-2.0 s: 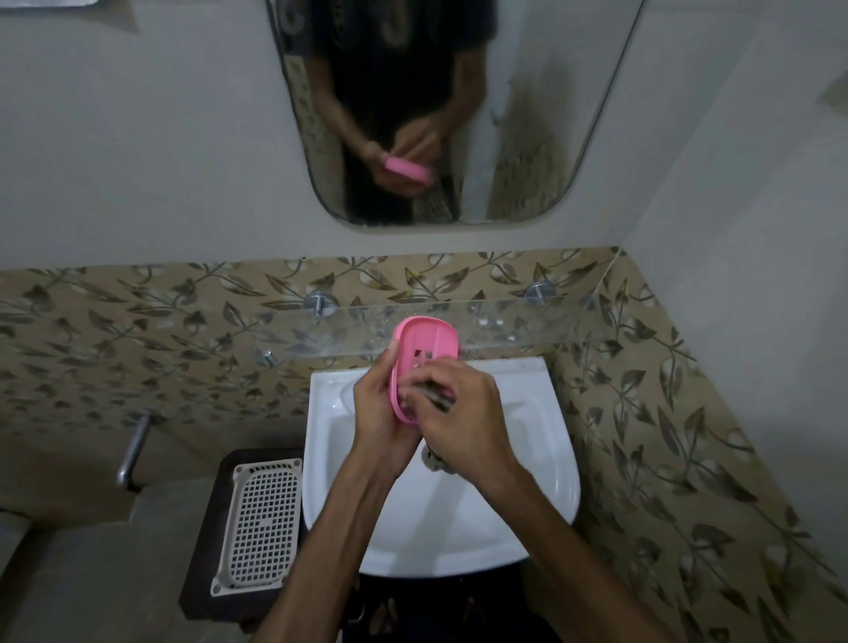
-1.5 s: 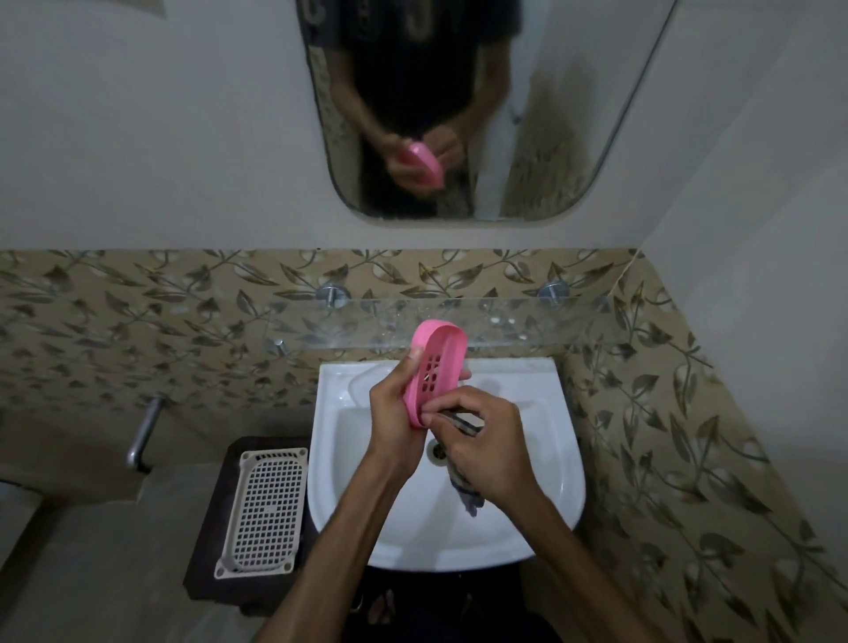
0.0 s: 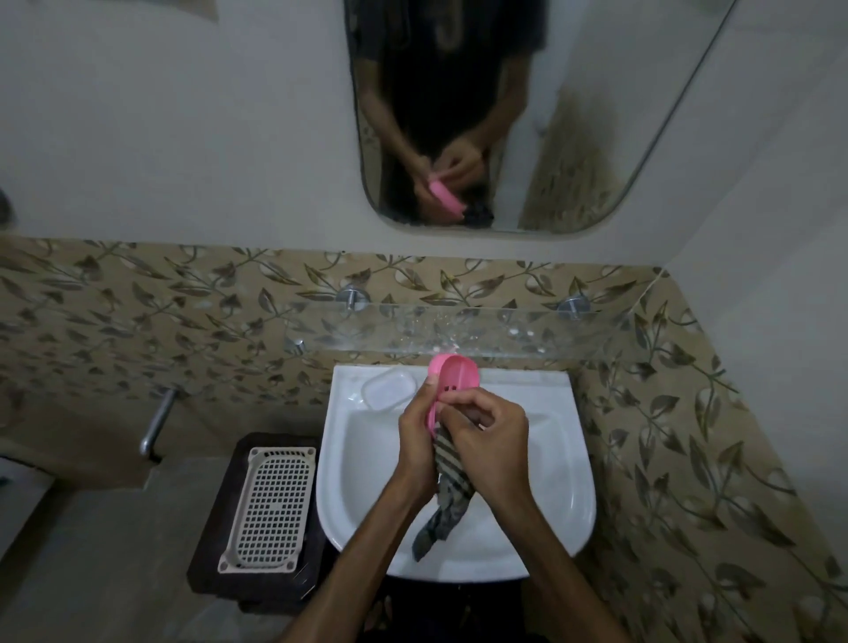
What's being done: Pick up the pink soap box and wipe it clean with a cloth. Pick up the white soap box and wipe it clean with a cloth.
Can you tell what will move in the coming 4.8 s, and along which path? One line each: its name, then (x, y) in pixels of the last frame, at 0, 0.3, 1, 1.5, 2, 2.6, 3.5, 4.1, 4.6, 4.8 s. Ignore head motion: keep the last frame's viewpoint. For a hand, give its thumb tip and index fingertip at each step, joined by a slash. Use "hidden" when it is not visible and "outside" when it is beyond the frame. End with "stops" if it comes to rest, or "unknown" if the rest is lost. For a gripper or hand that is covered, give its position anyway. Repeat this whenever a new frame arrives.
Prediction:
pink soap box: (452, 383) (442, 421) (433, 402) (447, 410) (447, 425) (414, 419) (441, 407) (405, 417) (422, 413) (417, 406)
checked cloth: (448, 484) (460, 442) (442, 454) (458, 482) (466, 463) (513, 511) (505, 512) (427, 468) (432, 468) (428, 461)
left hand: (437, 379)/(472, 392) (418, 398)/(447, 401) (419, 400)/(449, 406) (435, 394)/(454, 409) (451, 414)/(466, 419) (416, 416)/(417, 401) (457, 439)/(442, 378) (387, 415)/(375, 381) (405, 397)/(383, 371) (398, 393)/(367, 363)
right hand: (443, 408)/(439, 394) (464, 416)/(462, 405) (432, 413)/(424, 398) (445, 448)/(434, 441) (465, 412)/(469, 407) (510, 467)/(510, 460) (499, 457)/(497, 460) (414, 433)/(419, 442) (428, 432)/(429, 444) (422, 425)/(424, 435)

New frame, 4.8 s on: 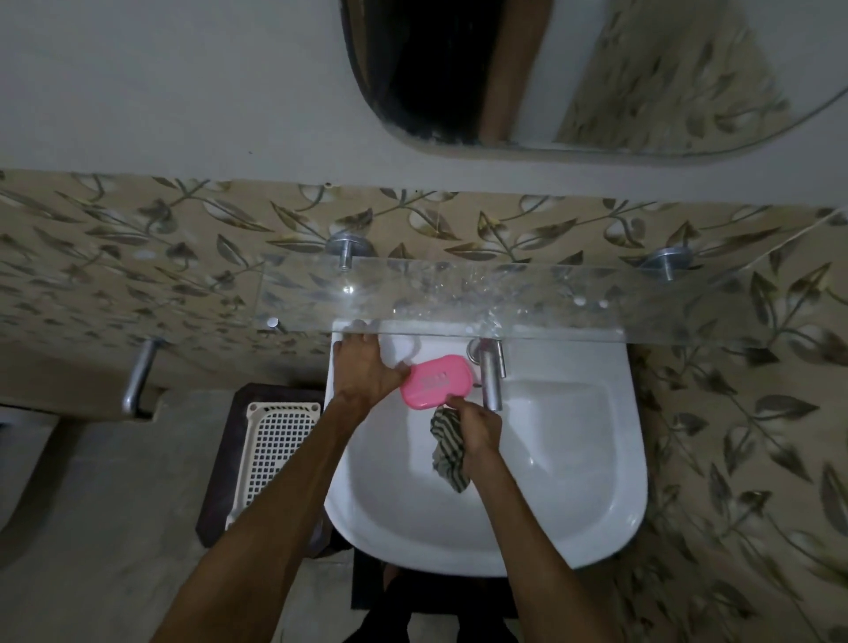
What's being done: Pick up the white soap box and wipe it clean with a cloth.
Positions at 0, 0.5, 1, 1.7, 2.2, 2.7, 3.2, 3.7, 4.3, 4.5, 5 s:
pink soap box: (436, 381) (411, 354) (411, 366) stops
white soap box with printed top: (392, 349) (359, 441) (394, 445) (493, 492) (500, 485) (491, 475) (492, 443) (520, 405) (511, 418) (503, 419) (483, 426)
checked cloth: (449, 447) (416, 415) (455, 452) (523, 464) (522, 493) (508, 485) (496, 507) (501, 510) (506, 552) (490, 565) (508, 541)
left hand: (413, 365)/(373, 325) (366, 422)/(356, 415) (415, 433)/(395, 413) (510, 450)/(529, 456) (514, 437)/(518, 443) (514, 438)/(525, 429) (511, 409)/(516, 403) (547, 392)/(545, 359) (516, 406)/(526, 383) (498, 404)/(526, 428) (462, 398)/(510, 401)
right hand: (442, 404)/(445, 414) (418, 364)/(422, 381) (452, 395)/(456, 406) (496, 442)/(504, 446) (505, 485)/(490, 441) (489, 454)/(488, 440) (482, 475)/(470, 474) (502, 434)/(496, 433) (487, 458)/(483, 444) (487, 456)/(483, 435) (500, 422)/(492, 402)

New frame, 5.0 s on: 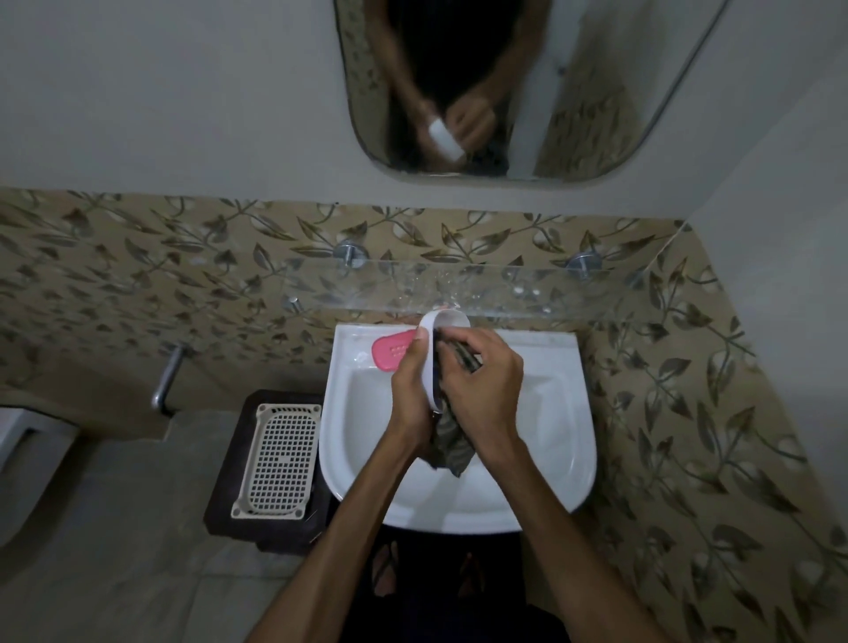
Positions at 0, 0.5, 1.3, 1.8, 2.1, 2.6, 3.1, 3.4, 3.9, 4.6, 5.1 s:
white soap box with printed top: (436, 355) (432, 355) (438, 406) (440, 387) (451, 362) (443, 355) (441, 357) (440, 346) (444, 343) (434, 335) (431, 369)
checked cloth: (450, 427) (437, 412) (462, 439) (465, 430) (444, 450) (456, 388) (457, 378) (444, 416) (444, 432) (439, 439) (452, 412)
left hand: (422, 336)/(455, 340) (412, 331)/(424, 314) (455, 375)/(462, 380) (452, 374)/(465, 344) (448, 359)/(468, 318) (433, 351)/(448, 321) (436, 357)/(455, 355) (431, 347)/(447, 312) (436, 351)/(445, 302) (433, 346)/(438, 294) (434, 332)/(446, 347)
right hand: (445, 347)/(440, 333) (430, 389)/(415, 368) (471, 428)/(444, 410) (443, 414)/(433, 410) (444, 398)/(432, 390) (442, 374)/(436, 366) (445, 354)/(438, 342) (438, 383)/(432, 375) (435, 388)/(427, 382) (427, 380)/(415, 358) (443, 404)/(428, 392)

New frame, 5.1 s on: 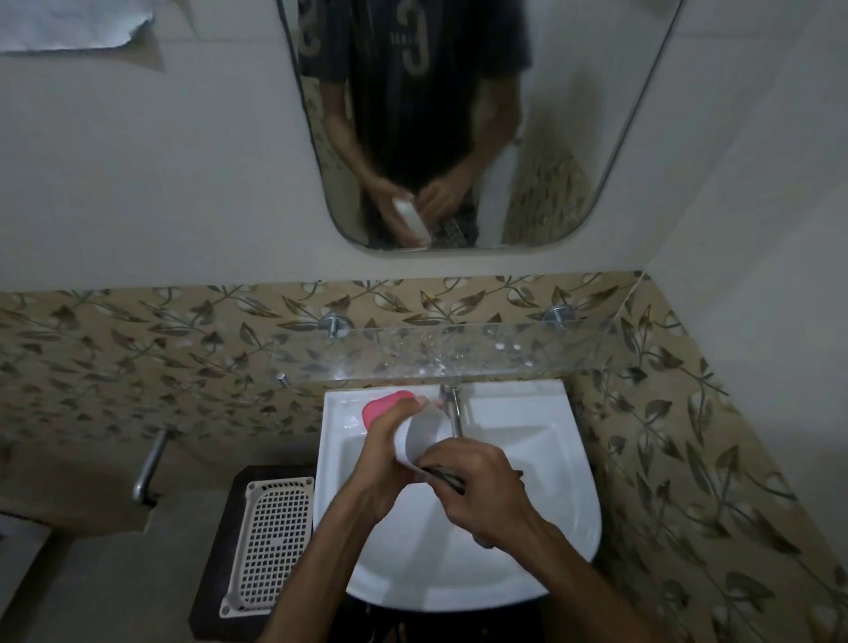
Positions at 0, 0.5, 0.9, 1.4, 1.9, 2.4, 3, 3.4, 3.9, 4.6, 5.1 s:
white soap box with printed top: (421, 436) (427, 420) (428, 415) (419, 426) (403, 424) (414, 430) (421, 431) (405, 421) (403, 427) (416, 460) (420, 441)
checked cloth: (447, 479) (447, 502) (419, 523) (442, 451) (433, 487) (442, 497) (447, 487) (441, 495) (444, 493) (469, 501) (456, 483)
left hand: (421, 399)/(435, 411) (435, 416)/(448, 389) (427, 413)/(438, 389) (418, 402)/(434, 396) (393, 384)/(431, 408) (414, 396)/(421, 408) (414, 399)/(436, 404) (393, 397)/(410, 403) (397, 410)/(421, 407) (432, 405)/(423, 413) (406, 396)/(433, 410)
right hand: (437, 471)/(421, 460) (413, 453)/(411, 440) (419, 419)/(415, 412) (439, 435)/(429, 424) (428, 450)/(425, 435) (450, 416)/(456, 404) (444, 426)/(441, 412) (440, 434)/(438, 420) (434, 432)/(434, 420) (456, 437)/(453, 426) (449, 426)/(447, 411)

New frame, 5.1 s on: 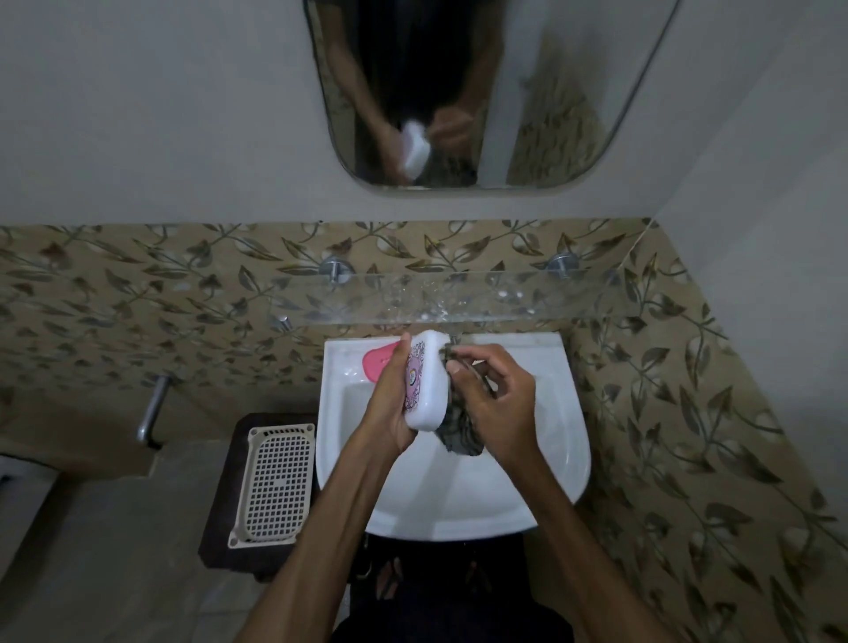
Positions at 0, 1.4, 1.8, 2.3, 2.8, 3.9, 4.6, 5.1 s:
white soap box with printed top: (424, 381) (415, 365) (438, 369) (428, 370) (437, 349) (440, 348) (449, 352) (437, 340)
checked cloth: (460, 418) (451, 453) (469, 428) (486, 429) (463, 419) (464, 404) (483, 377) (437, 461)
left hand: (410, 338)/(438, 350) (385, 343)/(415, 346) (435, 343)/(448, 347) (419, 361)/(425, 347) (431, 339)/(452, 333) (455, 376)/(472, 348) (454, 392)/(467, 372) (406, 332)/(445, 335)
right hand: (454, 365)/(453, 349) (451, 379)/(452, 367) (479, 360)/(474, 355) (473, 355)/(477, 341) (477, 353)/(481, 339) (463, 326)/(465, 310) (468, 303)/(468, 302) (424, 386)/(418, 366)

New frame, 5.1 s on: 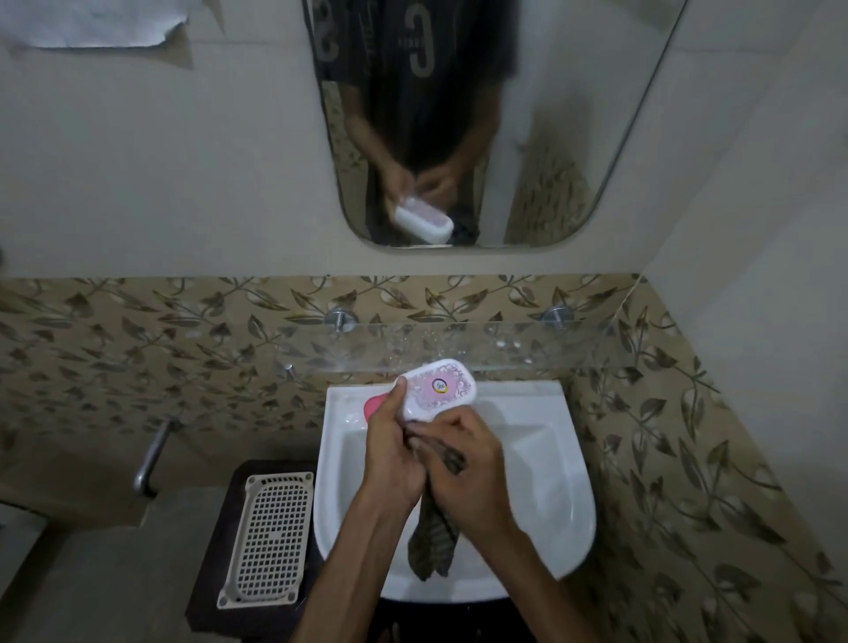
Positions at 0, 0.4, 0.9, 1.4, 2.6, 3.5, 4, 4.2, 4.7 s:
white soap box with printed top: (436, 390) (440, 381) (425, 399) (430, 403) (393, 389) (408, 393) (426, 413) (419, 403) (420, 398)
checked cloth: (435, 514) (461, 445) (481, 431) (450, 474) (431, 465) (440, 464) (460, 447) (460, 434) (441, 463)
left hand: (406, 382)/(444, 384) (420, 390)/(438, 384) (421, 403)/(428, 385) (437, 427)/(454, 401) (410, 383)/(442, 390) (431, 398)/(437, 396) (434, 457)/(451, 399) (423, 437)/(427, 377) (402, 402)/(413, 397)
right hand: (423, 436)/(417, 416) (464, 384)/(466, 369) (457, 366)/(457, 362) (442, 381)/(439, 371) (431, 383)/(432, 373) (427, 399)/(424, 390) (449, 372)/(442, 367) (451, 372)/(438, 372) (454, 385)/(427, 389)

